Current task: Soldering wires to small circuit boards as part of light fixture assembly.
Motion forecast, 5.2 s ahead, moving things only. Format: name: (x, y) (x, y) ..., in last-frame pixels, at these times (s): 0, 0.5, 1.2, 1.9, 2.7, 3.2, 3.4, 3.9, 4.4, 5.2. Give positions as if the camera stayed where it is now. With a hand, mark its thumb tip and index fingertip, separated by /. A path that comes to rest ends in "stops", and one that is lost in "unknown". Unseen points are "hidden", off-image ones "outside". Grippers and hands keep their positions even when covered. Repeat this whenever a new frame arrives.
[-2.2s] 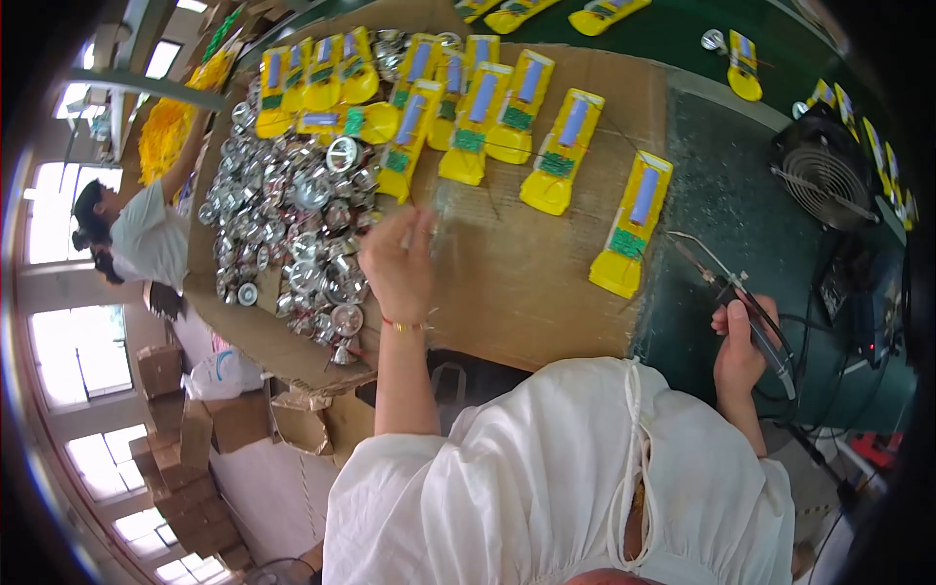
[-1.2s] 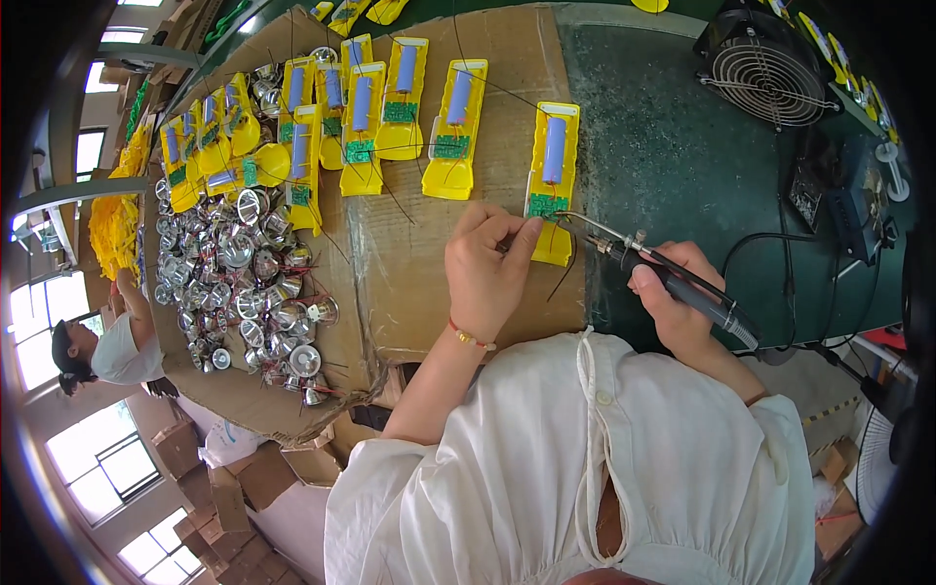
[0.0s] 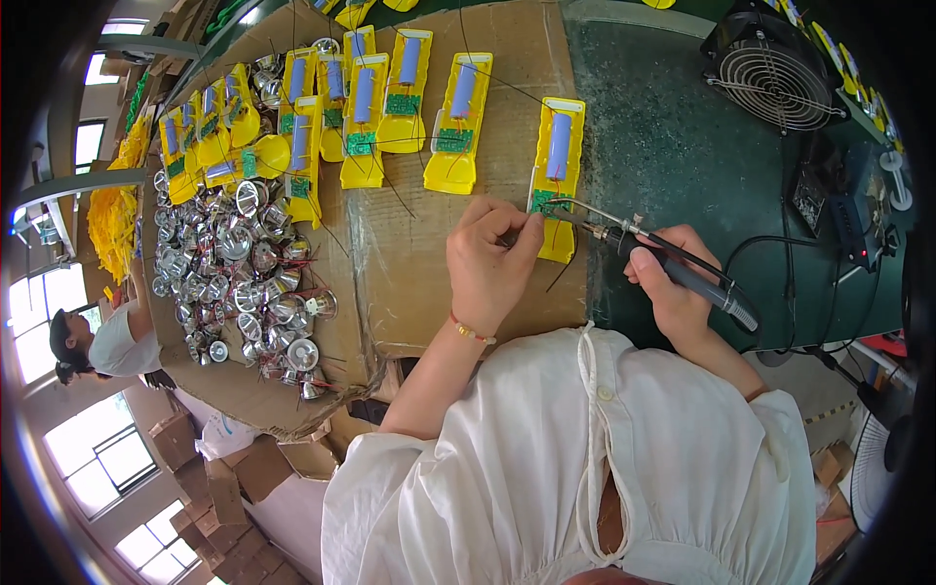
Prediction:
soldering iron: (667, 260) (679, 249) (714, 237) (719, 229) (716, 252) (660, 253) (652, 250) (663, 247) (651, 244) (650, 242)
yellow housing with circuit board: (556, 178) (556, 178) outside outside stops
silver reflector with wires: hidden hidden (593, 12) outside stops
left hand: (535, 216)/(529, 221) (532, 215)/(524, 222) (553, 3)/outside (434, 216)/(395, 185) (322, 239)/(320, 236) (511, 213)/(508, 212) stops
right hand: (637, 249)/(644, 240) (662, 242)/(667, 231) (692, 223)/(694, 218) (712, 220)/(709, 211) (693, 239)/(695, 227) (630, 245)/(639, 235) (623, 245)/(634, 232) (641, 242)/(648, 228) (617, 238)/(626, 226) (620, 232)/(626, 223)

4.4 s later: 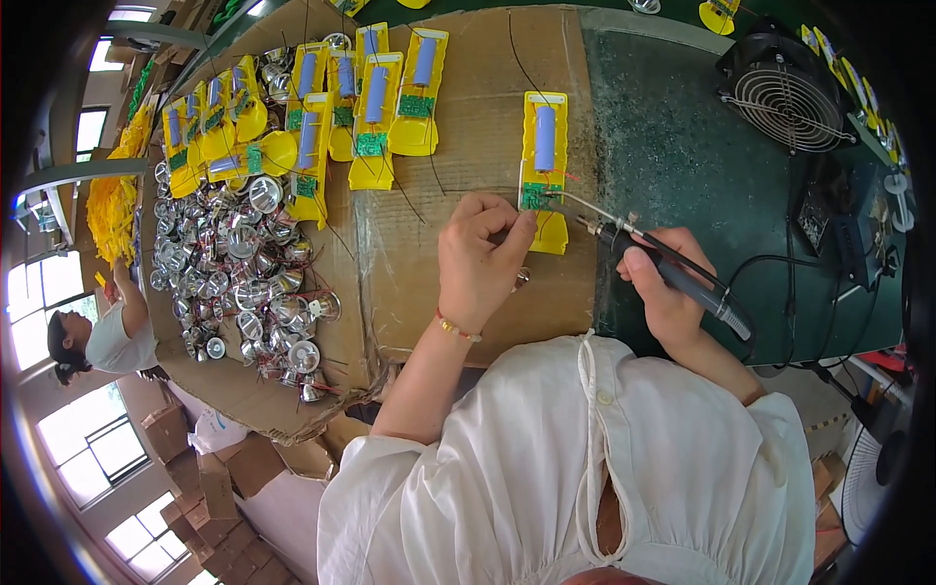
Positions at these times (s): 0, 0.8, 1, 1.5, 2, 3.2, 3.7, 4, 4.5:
soldering iron: (661, 260) (661, 258) (687, 259) (703, 244) (709, 245) (703, 270) (677, 272) (671, 275) (678, 275)
yellow housing with circuit board: (544, 171) (544, 171) (548, 167) outside outside stops
yellow housing with circuit board: outside outside outside outside outside (546, 174) stops
silver reflector with wires: (521, 278) (515, 284) (521, 276) outside hidden (675, 6) stops
left hand: (528, 213)/(521, 221) (526, 215)/(517, 220) (516, 208)/(512, 214) outside (612, 19)/(599, 15) (489, 233)/(483, 237) (531, 219)/(523, 225) stops
right hand: (629, 253)/(638, 241) (632, 247)/(638, 238) (659, 245)/(666, 234) (682, 229)/(689, 226) (685, 230)/(693, 227) (671, 258)/(676, 243) (646, 261)/(654, 250) (640, 263)/(648, 252) (649, 263)/(656, 251)

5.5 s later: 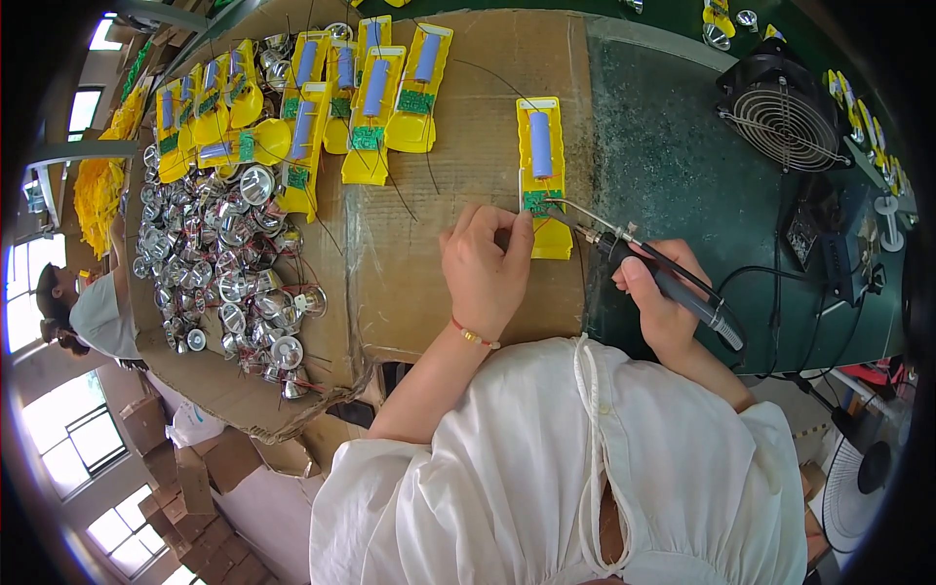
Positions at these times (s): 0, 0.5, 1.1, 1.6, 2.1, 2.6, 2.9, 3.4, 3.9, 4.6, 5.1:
soldering iron: (658, 272) (676, 275) (695, 272) (684, 270) (689, 259) (708, 250) (707, 263) (676, 286) (662, 265) (681, 264) (671, 268)
yellow housing with circuit board: (544, 175) (544, 175) (561, 145) outside stops
yellow housing with circuit board: outside outside outside outside (552, 92) (552, 170) stops
yellow housing with circuit board: outside outside outside outside (496, 86) (474, 130) stops
silver reflector with wires: hidden hidden (555, 243) (684, 3) stops
left hand: (525, 216)/(515, 229) (526, 212)/(513, 226) (543, 189)/(533, 200) outside (515, 135)/(509, 134) (328, 259)/(297, 264) (375, 255)/(368, 259) (508, 210)/(503, 211) (528, 215)/(518, 223) (529, 213)/(517, 226) (516, 221)/(500, 191)
right hand: (628, 260)/(635, 250) (645, 267)/(653, 251) (671, 253)/(677, 245) (657, 255)/(667, 249) (670, 248)/(676, 240) (692, 236)/(690, 228) (689, 246)/(689, 236) (645, 274)/(657, 261) (631, 249)/(638, 241) (657, 248)/(660, 240) (639, 251)/(648, 242)

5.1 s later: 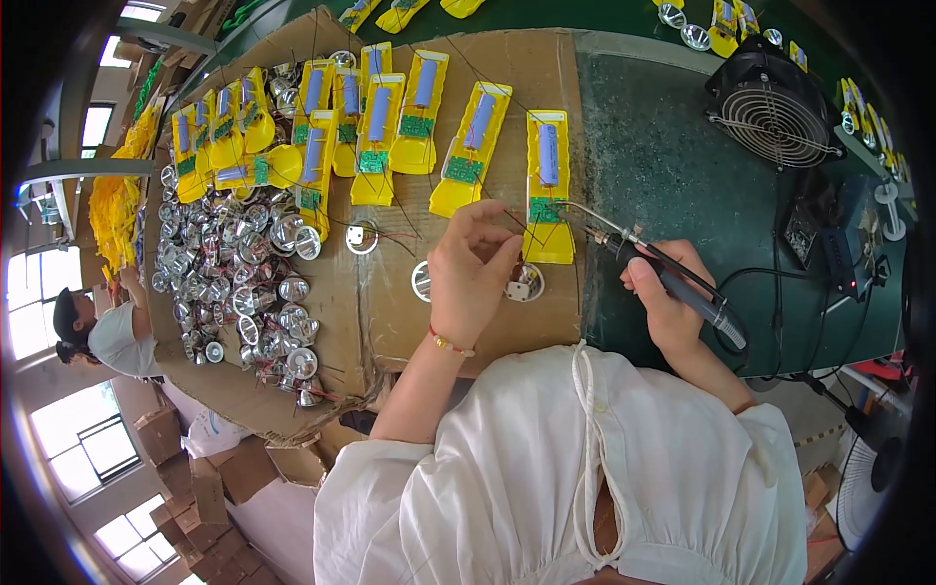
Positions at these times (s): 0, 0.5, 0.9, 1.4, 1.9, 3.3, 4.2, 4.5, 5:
soldering iron: (665, 275) (672, 276) (670, 281) (679, 280) (670, 281) (717, 269) (717, 272) (702, 285) (643, 292)
yellow housing with circuit board: (548, 186) (548, 186) (548, 186) (548, 186) (548, 186) (604, 107) (614, 18) (614, 18) hidden
silver reflector with wires: (522, 282) (534, 288) (539, 290) (543, 286) (554, 289) (613, 167) (607, 35) stops
left hand: (515, 236)/(499, 208) (520, 255)/(517, 244) (545, 235)/(537, 234) (547, 229)/(536, 230) (546, 230)/(536, 236) (570, 130)/(551, 137) (437, 252)/(409, 225) (468, 275)/(461, 261) (493, 242)/(488, 241)
right hand: (633, 260)/(643, 251) (639, 260)/(648, 251) (640, 267)/(649, 258) (654, 263)/(658, 254) (640, 268)/(647, 260) (694, 254)/(697, 250) (700, 253)/(699, 245) (683, 263)/(684, 254) (608, 279)/(619, 269)

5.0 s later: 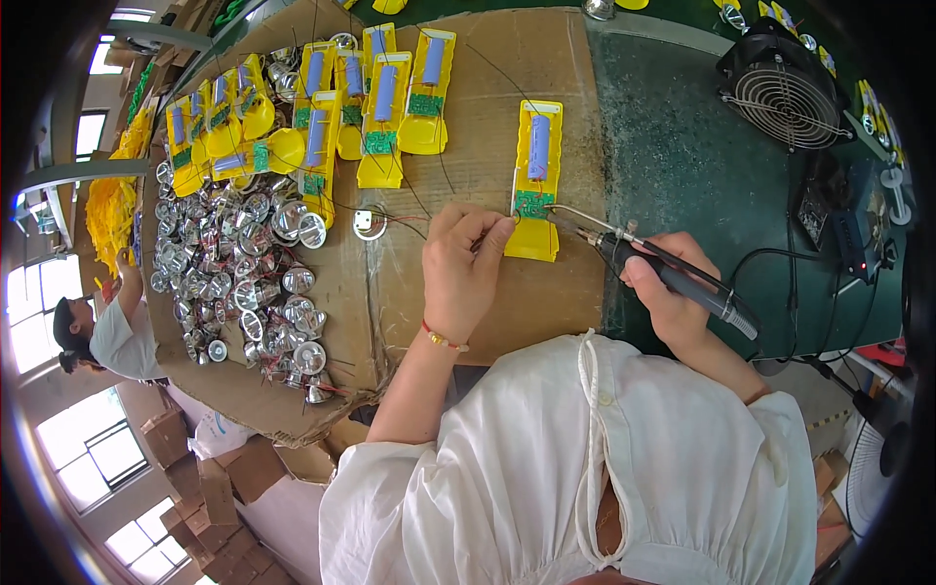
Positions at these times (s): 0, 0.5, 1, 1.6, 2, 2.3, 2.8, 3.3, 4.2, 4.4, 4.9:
soldering iron: (665, 272) (671, 269) (667, 271) (683, 271) (683, 269) (682, 270) (674, 271) (660, 258) (673, 258) (693, 256) (706, 252)
yellow housing with circuit board: (535, 180) (535, 180) (535, 180) (535, 180) (535, 180) (535, 180) (535, 180) (535, 180) (535, 180) (537, 179) (668, 1)
left hand: (508, 225)/(502, 224) (513, 231)/(507, 228) (516, 238)/(512, 235) (518, 236)/(513, 236) (523, 235)/(510, 227) (515, 234)/(507, 228) (518, 225)/(510, 222) (519, 222)/(514, 214) (520, 224)/(515, 214) (512, 223)/(502, 217) (651, 11)/(634, 19)
right hand: (629, 259)/(640, 248) (634, 251)/(641, 242) (630, 255)/(638, 247) (651, 252)/(656, 240) (652, 251)/(656, 241) (651, 252)/(657, 243) (639, 254)/(646, 246) (627, 237)/(629, 232) (644, 236)/(645, 231) (665, 234)/(669, 231) (675, 233)/(682, 228)

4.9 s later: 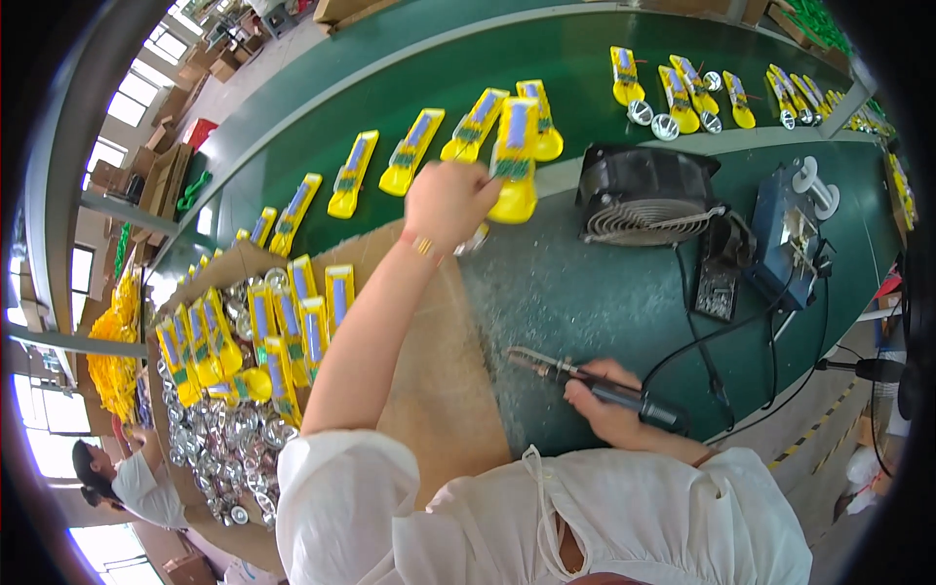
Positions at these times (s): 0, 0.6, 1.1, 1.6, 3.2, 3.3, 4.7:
soldering iron: (603, 388) (596, 389) (604, 370) (624, 372) (579, 424) (579, 423) (595, 404)
yellow housing with circuit board: (513, 158) (546, 116) (546, 116) (546, 116) hidden hidden hidden
yellow housing with circuit board: (475, 124) (484, 129) (443, 277) (458, 371) stops
yellow housing with circuit board: (412, 151) (428, 131) (405, 287) (404, 348) stops
silver reflector with wires: (471, 238) (530, 167) (530, 167) (530, 167) hidden hidden hidden
silver reflector with wires: (331, 429) (331, 429) (331, 429) (334, 432) hidden hidden (439, 443)
left hand: (497, 184)/(488, 196) (457, 144)/(437, 136) (423, 313)/(420, 307) (358, 432)/(350, 424) (454, 407)/(448, 414) (454, 408)/(448, 414) (452, 415)/(443, 419)
right hand: (568, 384)/(576, 376) (566, 389)/(577, 376) (582, 366)/(589, 358) (602, 356)/(602, 351) (548, 417)/(555, 406) (551, 416)/(557, 405) (573, 397)/(576, 386)

